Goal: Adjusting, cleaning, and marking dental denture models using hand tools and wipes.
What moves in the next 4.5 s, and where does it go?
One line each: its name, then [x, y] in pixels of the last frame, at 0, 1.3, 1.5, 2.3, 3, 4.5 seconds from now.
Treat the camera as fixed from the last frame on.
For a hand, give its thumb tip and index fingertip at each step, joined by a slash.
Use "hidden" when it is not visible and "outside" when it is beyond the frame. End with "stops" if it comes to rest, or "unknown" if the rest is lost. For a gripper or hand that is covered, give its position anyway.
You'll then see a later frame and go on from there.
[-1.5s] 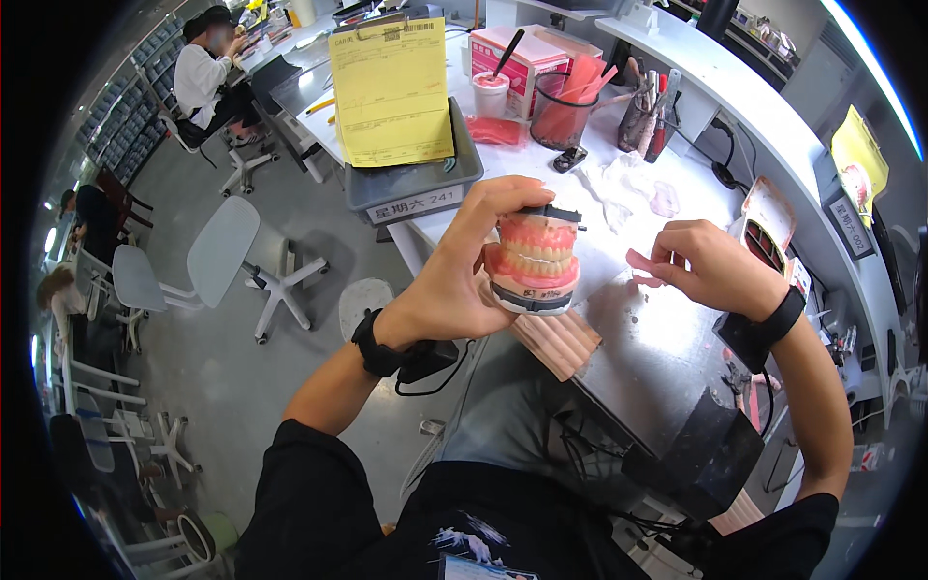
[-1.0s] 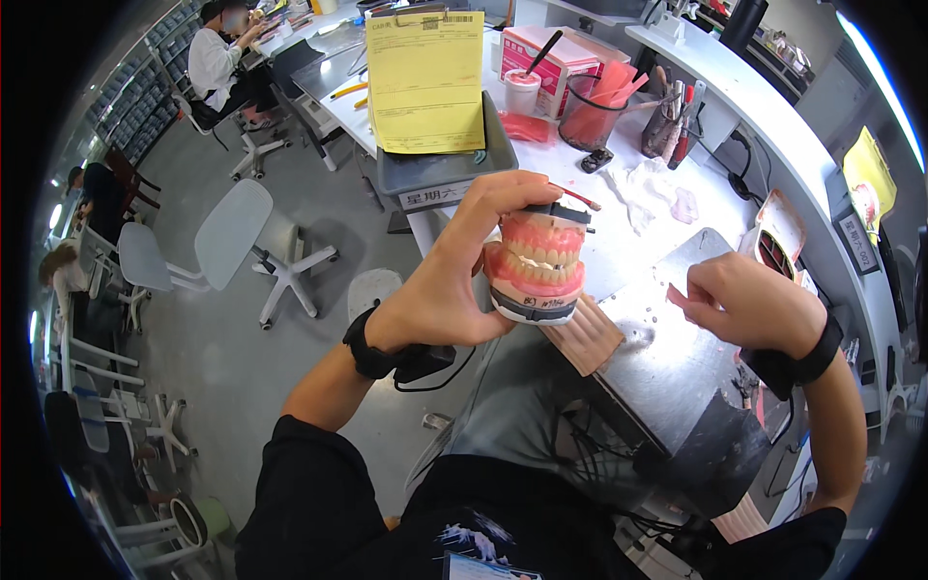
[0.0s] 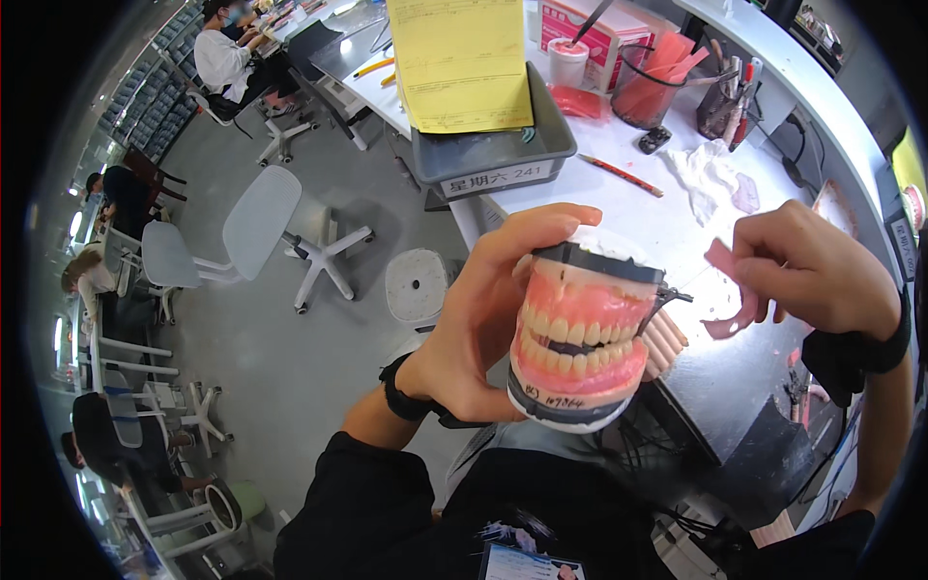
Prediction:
denture model on articulator: [583, 336] [573, 345] [664, 314] [800, 365] hidden [803, 358]
pink horseshoe-shaped wax rim: [740, 300] [471, 161] hidden hidden hidden hidden
blue electric wax knife: hidden hidden hidden [872, 415] [816, 420] [815, 423]
left hand: [550, 423]/[570, 226] [545, 408]/[573, 250] [680, 314]/[642, 184] [765, 419]/[825, 333] unknown
right hand: [724, 264]/[766, 297] [913, 352]/[906, 289] unknown

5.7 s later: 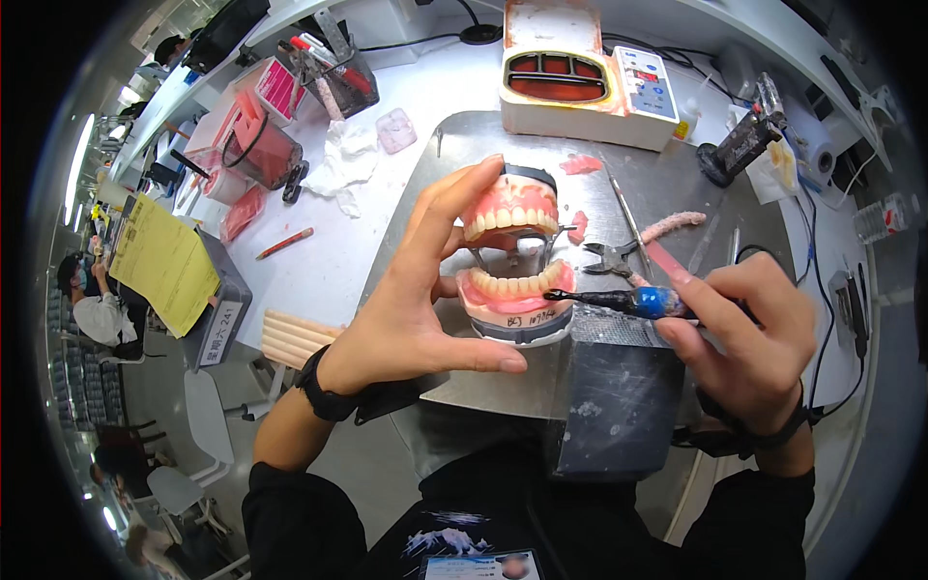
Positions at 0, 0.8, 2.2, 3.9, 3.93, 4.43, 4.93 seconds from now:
denture model on articulator: [515, 258] [518, 284] [521, 267] [524, 269] [525, 270] [521, 267] [510, 278]
blue electric wax knife: [648, 302] [785, 183] [784, 200] stops
left hand: [523, 374]/[496, 167] [494, 356]/[535, 221] [511, 316]/[509, 301] [536, 316]/[516, 286] [540, 315]/[521, 284] [528, 309]/[518, 292] [534, 372]/[483, 204]
right hand: [669, 321]/[687, 277] [788, 207]/[796, 193] [574, 258]/[506, 175] [570, 258]/[506, 175] [569, 258]/[505, 175] [566, 252]/[504, 175] [553, 262]/[502, 159]

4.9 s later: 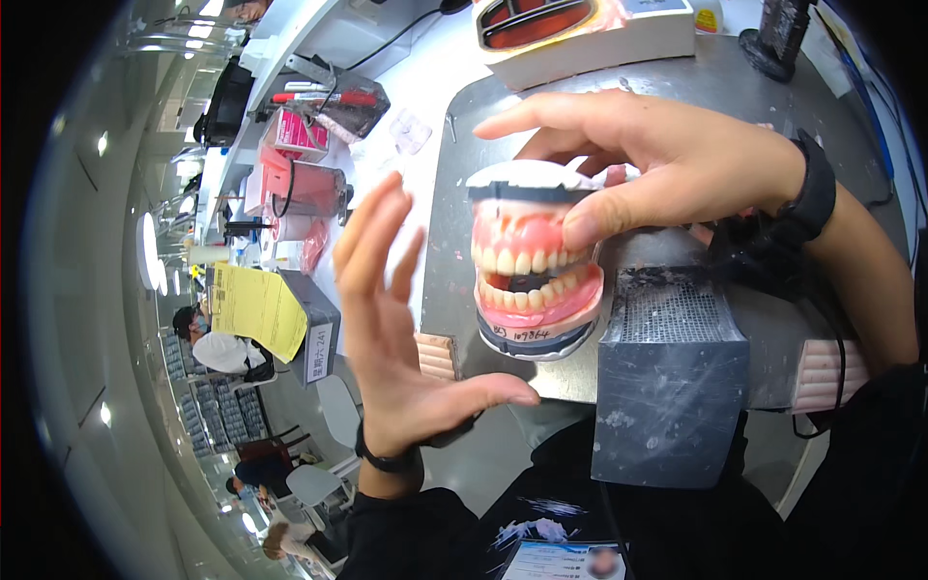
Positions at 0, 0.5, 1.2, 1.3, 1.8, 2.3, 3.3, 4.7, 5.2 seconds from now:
denture model on articulator: [534, 264] [518, 237] [448, 302] [458, 273] [458, 252] [433, 276] stops
yellow paper form: [260, 309] [260, 309] [260, 309] [260, 309] [264, 298] [236, 297] [235, 299] [209, 279] [201, 283]
white paper form: hidden hidden hidden hidden hidden [248, 323] [278, 329] [234, 306] [233, 309]
left hand: [556, 376]/[446, 211] [541, 315]/[458, 161] [463, 346]/[368, 283] [418, 362]/[340, 306] [290, 347]/[291, 339] [240, 344]/[242, 344] [262, 337]/[236, 335] [231, 332]/[243, 335] [227, 332]/[242, 340]
right hand: [564, 243]/[488, 134] [556, 213]/[516, 165] [514, 340]/[354, 208] [516, 342]/[378, 176] [535, 329]/[374, 168] [267, 362]/[237, 341] [213, 292]/[224, 282] [203, 265]/[216, 256] [206, 263]/[216, 248]

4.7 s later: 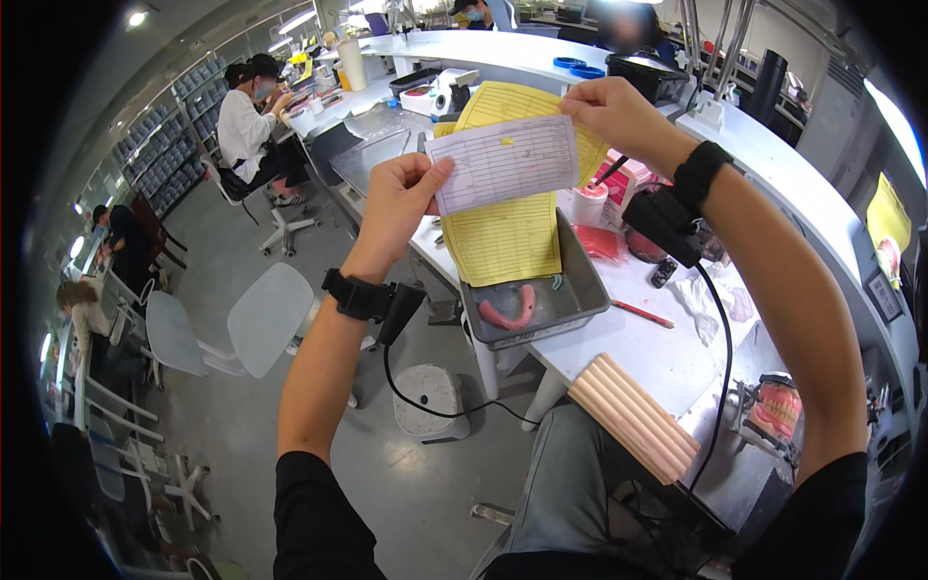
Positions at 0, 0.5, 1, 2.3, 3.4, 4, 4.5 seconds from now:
denture model on articulator: [771, 412] [771, 412] [771, 412] [771, 412] [771, 412] [774, 436] [810, 429]
yellow paper form: [529, 113] [540, 106] [545, 103] [523, 205] stops
left hand: [449, 163]/[445, 183] [458, 159]/[446, 186] [459, 156]/[451, 180] [452, 153]/[446, 175] [697, 451]/[757, 366] [755, 452]/[801, 391] [793, 439]/[828, 397]
right hand: [559, 105]/[560, 120] [586, 120]/[585, 125] [591, 118]/[587, 124] [763, 438]/[757, 365] [784, 471]/[801, 371] [816, 489]/[832, 428] [826, 436]/[818, 372]

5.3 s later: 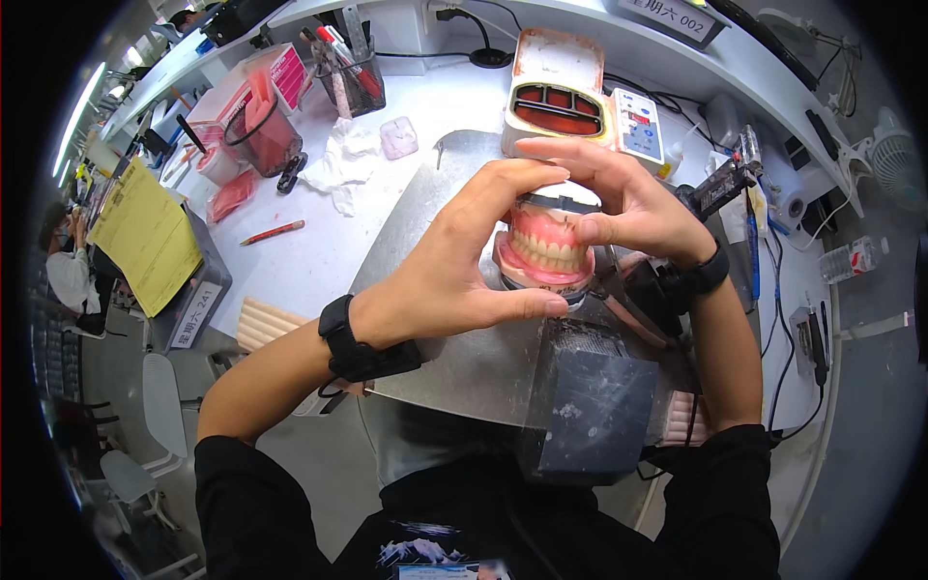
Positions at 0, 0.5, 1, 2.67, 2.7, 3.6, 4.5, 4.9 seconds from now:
denture model on articulator: [548, 246] [546, 245] [551, 244] [547, 236] [549, 235] [542, 253] [524, 256] [527, 270]
left hand: [553, 314]/[568, 174] [556, 308]/[566, 174] [541, 247]/[561, 171] [543, 314]/[544, 156] [545, 313]/[546, 155] [528, 323]/[542, 178] [511, 346]/[525, 177] [507, 319]/[521, 186]
right hand: [571, 233]/[525, 147] [570, 227]/[526, 137] [581, 232]/[526, 133] [576, 200]/[533, 145] [579, 200]/[535, 146] [554, 227]/[523, 147] [524, 210]/[527, 182] [536, 216]/[542, 198]

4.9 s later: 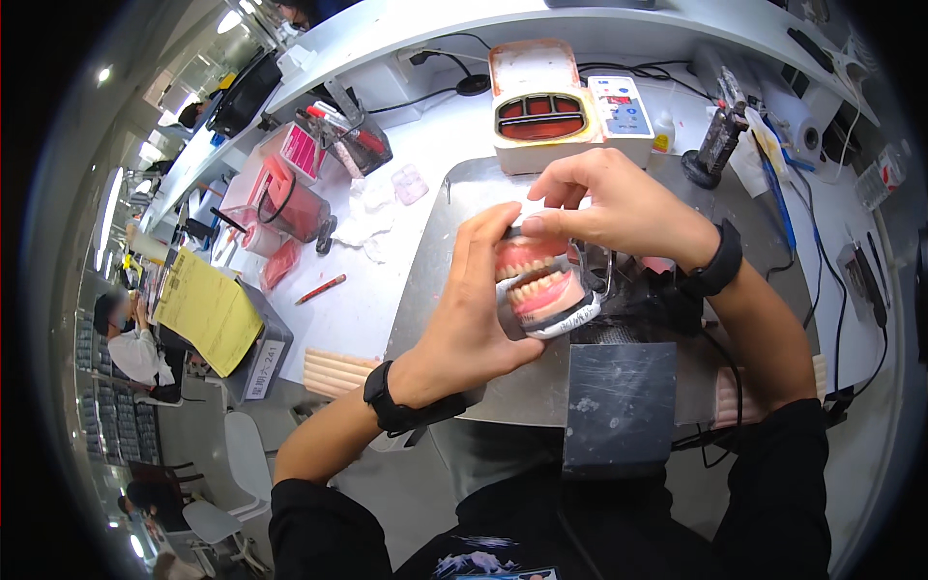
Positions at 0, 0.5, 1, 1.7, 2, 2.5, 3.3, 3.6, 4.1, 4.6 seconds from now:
denture model on articulator: [539, 278] [519, 276] [541, 262] [560, 271] [560, 274] [558, 276] [559, 276] [560, 280] [535, 273] [302, 267]
left hand: [534, 328]/[511, 204] [503, 322]/[519, 216] [523, 308]/[534, 189] [564, 322]/[549, 192] [568, 323]/[553, 200] [556, 319]/[548, 207] [563, 324]/[553, 212] [558, 322]/[552, 215] [533, 317]/[521, 209] [340, 309]/[248, 239]
right hand: [533, 226]/[541, 208] [527, 235]/[529, 212] [550, 204]/[522, 201] [573, 224]/[532, 200] [578, 230]/[538, 198] [574, 234]/[534, 207] [574, 240]/[532, 205] [574, 249]/[533, 205] [788, 282]/[782, 297] [890, 290]/[884, 285]

